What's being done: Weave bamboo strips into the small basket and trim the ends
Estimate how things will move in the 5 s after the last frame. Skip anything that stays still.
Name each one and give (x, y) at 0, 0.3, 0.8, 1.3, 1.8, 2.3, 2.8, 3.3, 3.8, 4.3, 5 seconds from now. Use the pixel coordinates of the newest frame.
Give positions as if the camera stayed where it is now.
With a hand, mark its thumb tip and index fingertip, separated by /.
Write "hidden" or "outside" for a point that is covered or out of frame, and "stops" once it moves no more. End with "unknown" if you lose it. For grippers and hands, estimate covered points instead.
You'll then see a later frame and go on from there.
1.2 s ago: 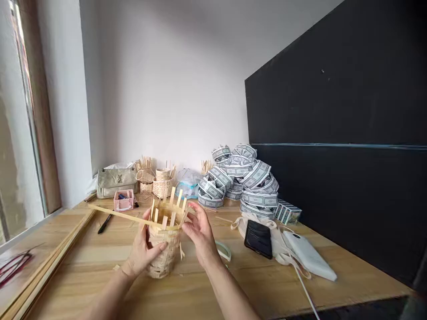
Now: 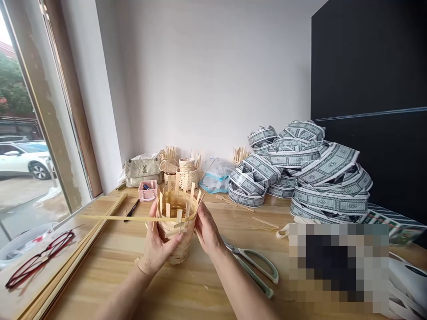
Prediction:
small woven bamboo basket: (177, 229) (180, 230) (182, 229) (186, 239) (186, 242) (185, 238) (183, 238) (180, 243) (178, 244) stops
thin bamboo weaving strip: (127, 218) (130, 221) (132, 218) (145, 215) (143, 226) (129, 255) (139, 275) (146, 268) (162, 234) (171, 192) (170, 182)
left hand: (181, 231)/(156, 201) (179, 233)/(158, 205) (185, 232)/(161, 202) (177, 213)/(186, 202) (179, 215)/(178, 189) (167, 228)/(176, 210) (176, 226)/(174, 201) (179, 225)/(176, 224) (179, 225)/(177, 227) (179, 226)/(175, 229) (179, 227)/(174, 231)
right hand: (199, 202)/(187, 191) (202, 207)/(191, 192) (201, 205)/(192, 191) (212, 201)/(197, 194) (210, 202)/(193, 196) (211, 204)/(195, 194) (206, 203)/(196, 197) (205, 233)/(191, 230) (187, 232)/(187, 240) (191, 224)/(185, 226) (190, 221)/(182, 217)

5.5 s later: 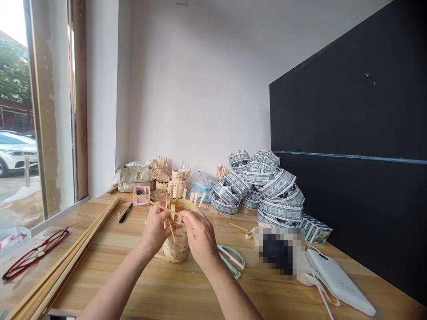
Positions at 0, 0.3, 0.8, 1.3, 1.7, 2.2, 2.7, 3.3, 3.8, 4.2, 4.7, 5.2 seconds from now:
small woven bamboo basket: (177, 235) (177, 235) (178, 233) (180, 231) (182, 230) (179, 230) (180, 228) (177, 231) (176, 232) (177, 232) (177, 229) (178, 226)
thin bamboo weaving strip: (165, 209) (156, 204) (155, 210) (150, 209) (150, 208) (150, 208) (154, 208) (158, 217) (160, 216) (167, 215) (167, 214) (161, 217)
left hand: (177, 221)/(175, 222) (178, 223)/(176, 221) (178, 227)/(176, 217) (168, 213)/(169, 210) (166, 213)/(166, 211) (168, 211)/(165, 199) (168, 210)/(171, 195) (173, 216)/(173, 201) (176, 220)/(180, 213) (181, 222)/(181, 217) (180, 219)/(177, 217) (180, 216)/(180, 214)
right hand: (186, 217)/(176, 217) (186, 219)/(176, 215) (198, 227)/(185, 218) (207, 223)/(201, 215) (193, 213)/(193, 198) (193, 214)/(193, 199) (192, 215)/(192, 201) (199, 218)/(192, 213) (190, 220)/(180, 214) (190, 219)/(177, 214) (191, 218)/(185, 213) (191, 215)/(186, 216)

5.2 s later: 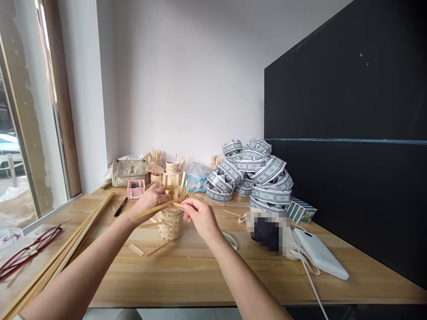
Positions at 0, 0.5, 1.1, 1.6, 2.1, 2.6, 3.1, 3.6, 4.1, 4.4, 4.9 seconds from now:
small woven bamboo basket: (171, 216) (171, 217) (172, 217) (170, 216) (166, 210) (166, 226) (165, 232) (160, 232) stops
pale green scissors: (230, 240) (230, 240) (230, 240) (212, 237) (213, 236) (214, 238) (203, 241) (173, 246) (167, 242) (168, 241) (170, 239)
thin bamboo weaving strip: (155, 209) (154, 204) (152, 203) (148, 201) (128, 201) (125, 213) (122, 232) (117, 242) (119, 245) (122, 247) (123, 246)
left hand: (174, 207)/(174, 204) (175, 202)/(173, 202) (175, 202)/(172, 207) (169, 198)/(164, 204) (149, 191)/(145, 198) (150, 204)/(150, 204) (147, 213)/(146, 225) (144, 219)/(143, 232) (146, 224)/(148, 235) (150, 223)/(154, 229) (153, 222)/(156, 229)
right hand: (185, 205)/(179, 206) (183, 203)/(178, 206) (181, 205)/(178, 207) (219, 245)/(213, 240) (224, 242)/(215, 238) (221, 241)/(216, 235) (199, 246)/(198, 226) (175, 246)/(173, 238) (172, 243)/(169, 234) stops

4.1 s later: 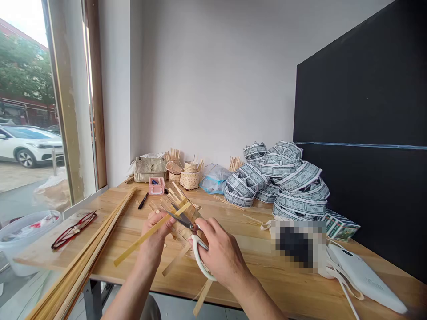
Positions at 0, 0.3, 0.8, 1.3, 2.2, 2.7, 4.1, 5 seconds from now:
small woven bamboo basket: (186, 226) (187, 227) (189, 227) (192, 227) (194, 231) (187, 231) stops
pale green scissors: (195, 236) (197, 235) (199, 234) (202, 234) (208, 233) (223, 233) (246, 244) (246, 244)
thin bamboo weaving strip: (151, 233) (154, 235) (155, 235) (156, 234) (146, 228) (146, 212) (163, 207) (163, 218)
left hand: (174, 217)/(175, 228) (178, 217)/(181, 223) (182, 216)/(184, 223) (183, 218)/(184, 223) (178, 213)/(178, 220) (177, 206)/(175, 212) (191, 213)/(185, 218) (195, 215)/(188, 220)
right hand: (197, 238)/(194, 230) (197, 237)/(196, 228) (196, 239)/(197, 229) (201, 240)/(200, 230) (205, 236)/(205, 226) (226, 235)/(222, 231) (198, 211)/(196, 213) (197, 215)/(198, 219)

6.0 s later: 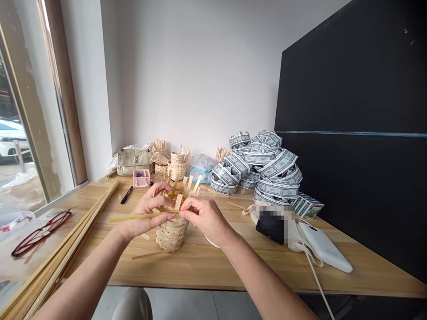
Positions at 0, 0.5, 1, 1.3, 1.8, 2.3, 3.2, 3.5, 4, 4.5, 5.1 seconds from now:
small woven bamboo basket: (172, 225) (171, 224) (174, 221) (173, 223) (168, 224) (168, 223) (168, 220) stops
thin bamboo weaving strip: (144, 216) (140, 215) (141, 214) (142, 219) (152, 223) (152, 220) (157, 221) (164, 199) (177, 181) (159, 192) (165, 197)
left hand: (173, 214)/(174, 212) (170, 207)/(170, 214) (170, 207)/(169, 214) (172, 207)/(173, 213) (175, 211)/(175, 185) (165, 210)/(170, 201) (168, 207)/(170, 199) (166, 206)/(169, 198) (167, 206)/(170, 202) (161, 205)/(163, 204) (159, 204)/(164, 200)
right hand: (182, 213)/(182, 217) (185, 213)/(179, 202) (192, 206)/(184, 209) (195, 211)/(185, 208) (180, 208)/(171, 211) (178, 208)/(174, 207) (176, 210)/(173, 214) (179, 205)/(176, 214) (181, 199)/(177, 207) (178, 202)/(168, 205) (179, 202)/(170, 205)

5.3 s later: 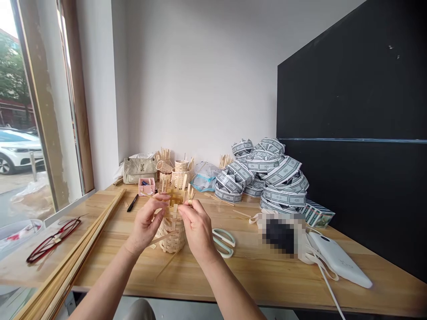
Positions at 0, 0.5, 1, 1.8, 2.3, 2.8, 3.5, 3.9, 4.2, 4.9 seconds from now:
small woven bamboo basket: (173, 226) (172, 223) (172, 222) (177, 220) (178, 218) (182, 208) (180, 202) (181, 203) stops
thin bamboo weaving strip: (170, 204) (161, 200) (155, 204) (157, 202) (159, 206) (166, 199) (161, 204) (166, 204) (163, 201) (162, 200)
left hand: (163, 210)/(168, 208) (161, 206)/(151, 198) (158, 203)/(158, 204) (161, 201)/(165, 200) (164, 203)/(168, 203) (175, 198)/(173, 188) (170, 204)/(158, 185) (172, 202)/(164, 183) stops

